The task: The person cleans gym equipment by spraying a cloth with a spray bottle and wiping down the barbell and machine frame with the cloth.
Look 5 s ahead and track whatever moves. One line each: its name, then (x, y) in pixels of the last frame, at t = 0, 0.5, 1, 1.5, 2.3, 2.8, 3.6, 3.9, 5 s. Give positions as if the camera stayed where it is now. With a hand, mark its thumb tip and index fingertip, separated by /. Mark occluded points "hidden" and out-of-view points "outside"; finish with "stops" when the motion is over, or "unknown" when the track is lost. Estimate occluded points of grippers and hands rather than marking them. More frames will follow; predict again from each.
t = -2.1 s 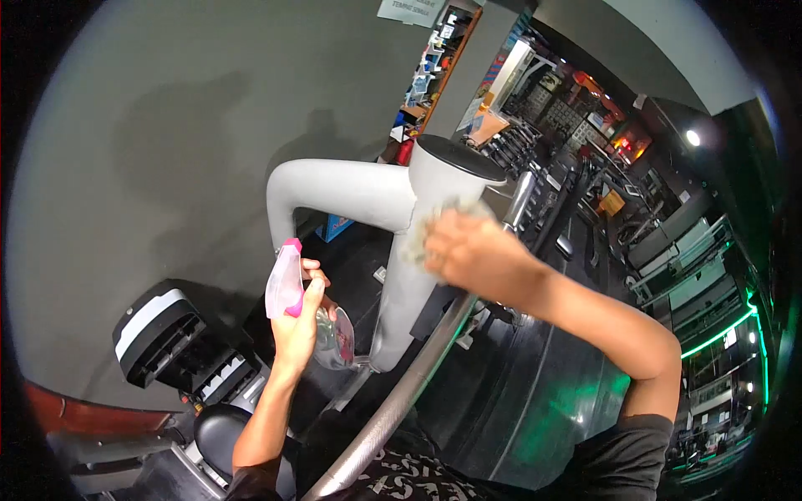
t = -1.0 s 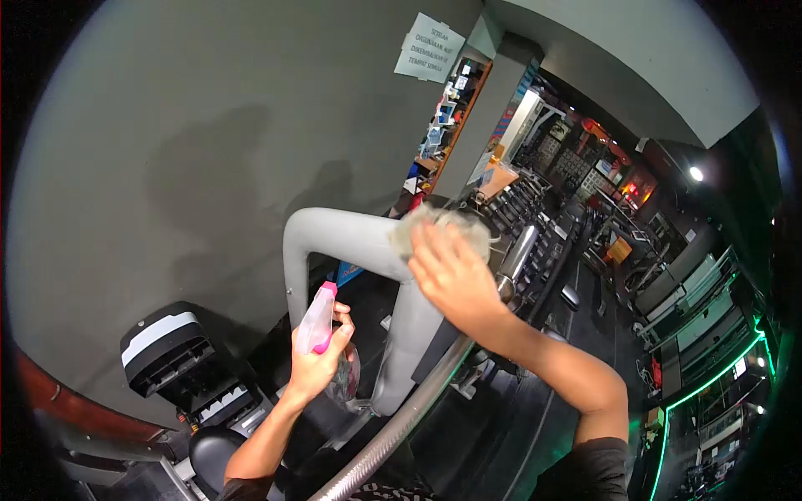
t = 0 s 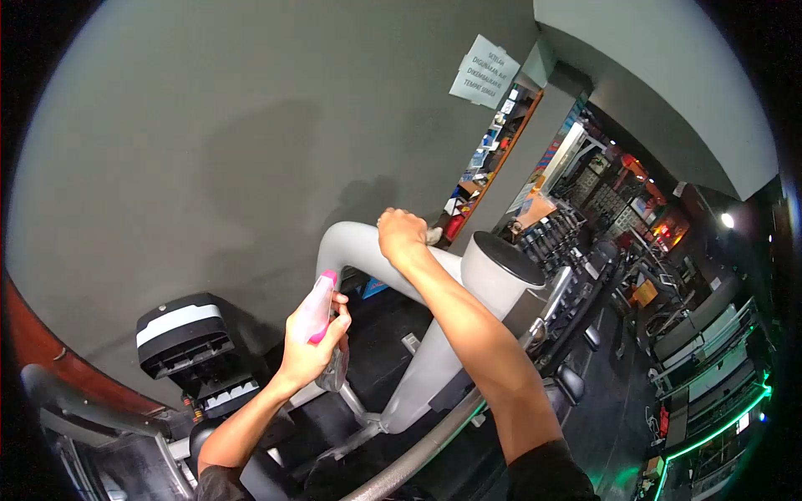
clear spray bottle with pink nozzle: (325, 336) (290, 326) (272, 331) (296, 338) (306, 372) (289, 357) (287, 354) (281, 354) (300, 366)
beige cleaning cloth: (424, 233) (355, 216) (321, 232) (345, 219) (416, 241) (372, 221) (389, 226) (364, 218) (436, 279)
left hand: (347, 314)/(343, 295) (313, 310)/(310, 294) (299, 318)/(292, 302) (326, 325)/(321, 311) (326, 353)/(326, 334) (304, 337)/(303, 319) (302, 337)/(302, 319) (295, 334)/(293, 318) (315, 346)/(315, 328)
right hand: (389, 227)/(392, 223) (331, 228)/(332, 218) (313, 250)/(311, 244) (323, 234)/(324, 226) (429, 254)/(427, 241) (345, 239)/(342, 231) (358, 235)/(360, 231) (339, 235)/(340, 230) (446, 310)/(436, 292)

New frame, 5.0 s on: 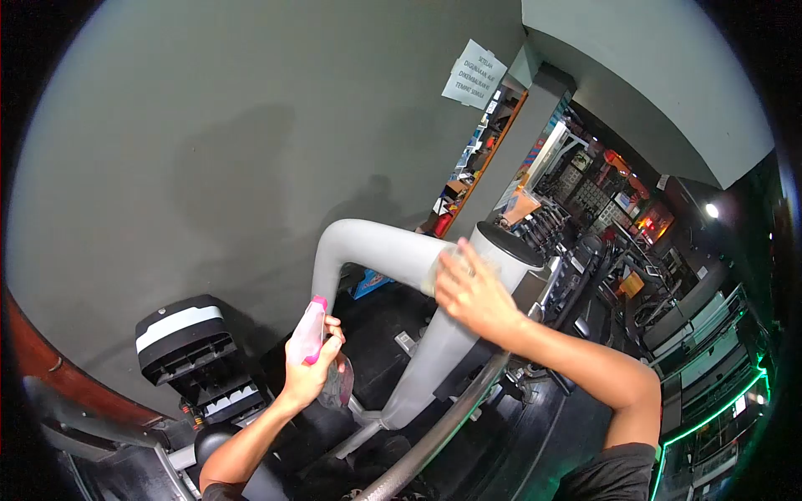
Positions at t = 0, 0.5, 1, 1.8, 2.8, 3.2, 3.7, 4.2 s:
clear spray bottle with pink nozzle: (321, 354) (323, 357) (324, 354) (321, 352) (308, 345) (303, 344) stops
beige cleaning cloth: (444, 267) (440, 299) (426, 279) (419, 280) (391, 277) (388, 267) (380, 262) (377, 231)
left hand: (335, 333)/(333, 317) (342, 337)/(340, 320) (343, 336)/(341, 318) (340, 332)/(338, 314) (328, 326)/(325, 308) (318, 324)/(317, 307) stops
right hand: (454, 295)/(444, 279) (444, 320)/(439, 309) (432, 308)/(427, 296) (421, 313)/(419, 304) (404, 295)/(403, 291) (397, 294)/(398, 286) (391, 291)/(389, 283) (370, 249)/(369, 238)

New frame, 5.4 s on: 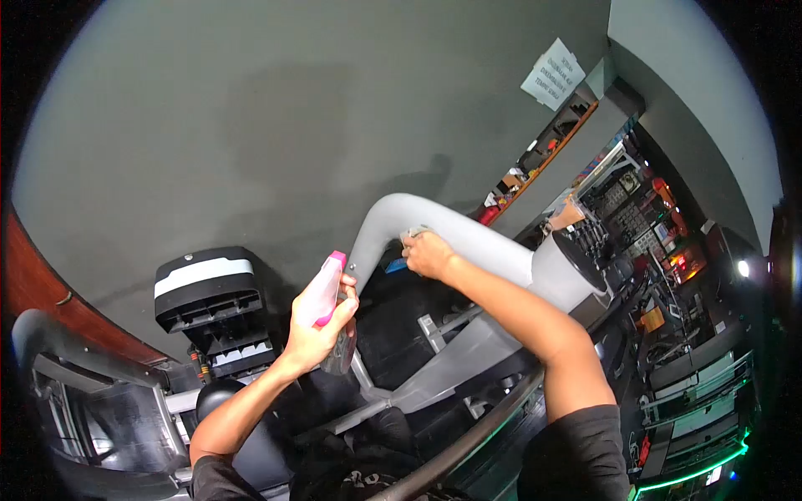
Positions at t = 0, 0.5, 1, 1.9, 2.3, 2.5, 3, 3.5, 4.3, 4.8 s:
clear spray bottle with pink nozzle: (330, 314) (328, 311) (324, 288) (321, 281) (327, 293) (331, 287) (340, 296) (390, 310) (424, 350) (447, 391)
beige cleaning cloth: (414, 234) (416, 216) (390, 203) (370, 225) (376, 251) (371, 248) (383, 235) (431, 266) (517, 297) (580, 259)
left hand: (351, 296)/(349, 275) (355, 293)/(353, 272) (352, 271)/(349, 250) (348, 265)/(343, 246) (356, 278)/(350, 254) (358, 273)/(355, 255) (371, 278)/(366, 262) (426, 295)/(425, 275) (456, 338)/(459, 316) (473, 392)/(480, 363)
right hand: (414, 257)/(415, 252) (406, 250)/(405, 244) (384, 218)/(387, 215) (353, 242)/(352, 231) (357, 265)/(360, 252) (352, 262)/(351, 255) (381, 254)/(374, 243) (424, 282)/(418, 271) (548, 306)/(526, 283) (603, 282)/(592, 258)

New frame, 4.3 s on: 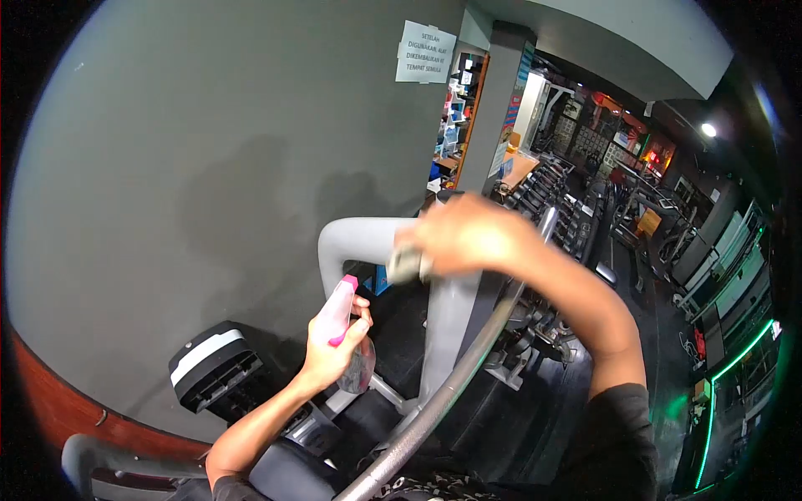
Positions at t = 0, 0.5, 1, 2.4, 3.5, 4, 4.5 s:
clear spray bottle with pink nozzle: (346, 336) (371, 361) (374, 364) (387, 360) (342, 349) (364, 349) (388, 339)
beige cleaning cloth: (407, 263) (458, 204) (518, 191) (500, 219) (530, 223) (523, 207) (444, 199)
left hand: (366, 316)/(366, 299) (393, 356)/(395, 330) (396, 357)/(401, 330) (407, 341)/(408, 316) (362, 331)/(362, 308) (395, 335)/(395, 311) (423, 317)/(420, 295)
right hand: (438, 257)/(414, 248) (493, 211)/(469, 196) (547, 211)/(536, 181) (527, 242)/(509, 215) (544, 230)/(524, 208) (552, 213)/(527, 196) (473, 199)/(451, 188)

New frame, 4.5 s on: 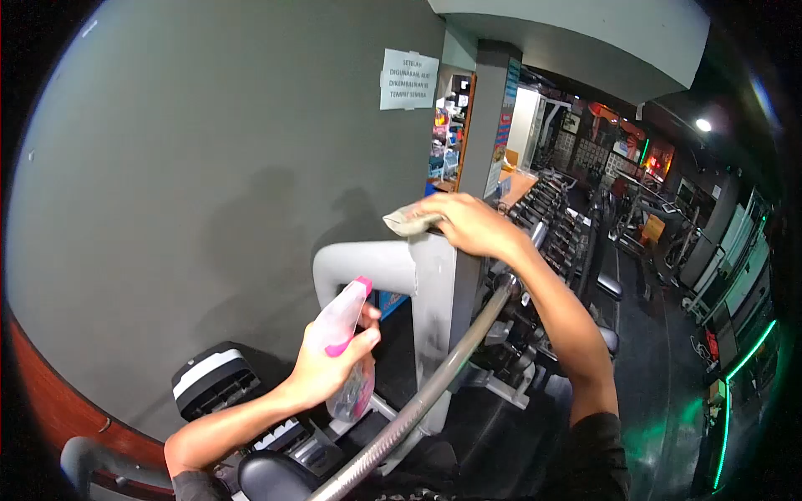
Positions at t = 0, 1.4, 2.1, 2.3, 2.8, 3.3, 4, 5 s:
clear spray bottle with pink nozzle: (345, 348) (426, 386) (419, 371) (423, 369) (431, 376) (468, 399) (472, 484) outside
beige cleaning cloth: (410, 220) (420, 205) (485, 251) (475, 184) (467, 246) (490, 307) (519, 336) (436, 373)
left hand: (376, 329)/(375, 309) (439, 349)/(412, 326) (441, 347)/(404, 319) (442, 347)/(416, 318) (448, 350)/(419, 319) (472, 371)/(449, 340) (479, 471)/(449, 453) outside
right hand: (438, 219)/(416, 210) (452, 209)/(426, 201) (507, 255)/(493, 242) (502, 189)/(484, 168) (490, 250)/(473, 229) (503, 316)/(495, 301) (525, 338)/(518, 323) (457, 358)/(435, 351)

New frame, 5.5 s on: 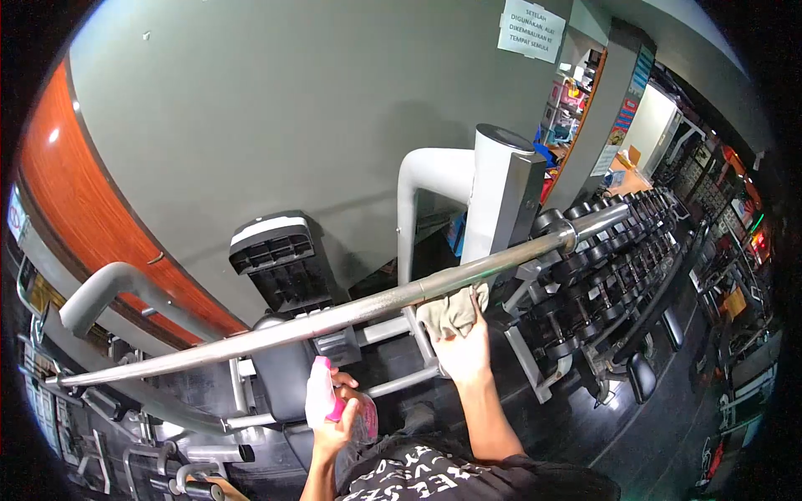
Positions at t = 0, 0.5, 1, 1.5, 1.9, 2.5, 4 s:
clear spray bottle with pink nozzle: (341, 406) (340, 404) (339, 409) (342, 412) (341, 415) (349, 412) (319, 429)
beige cleaning cloth: (451, 312) (474, 261) (469, 318) (409, 340) (459, 261) (516, 310) (491, 294)
left hand: (353, 396)/(325, 360) (355, 397)/(326, 361) (354, 402)/(324, 367) (352, 401)/(320, 369) (355, 406)/(321, 372) (366, 405)/(338, 374) (333, 421)/(296, 388)
right hand: (476, 292)/(457, 280) (488, 276)/(482, 247) (489, 308)/(488, 295) (425, 344)/(420, 321) (479, 271)/(465, 243) (513, 318)/(528, 295) (485, 293)/(503, 277)

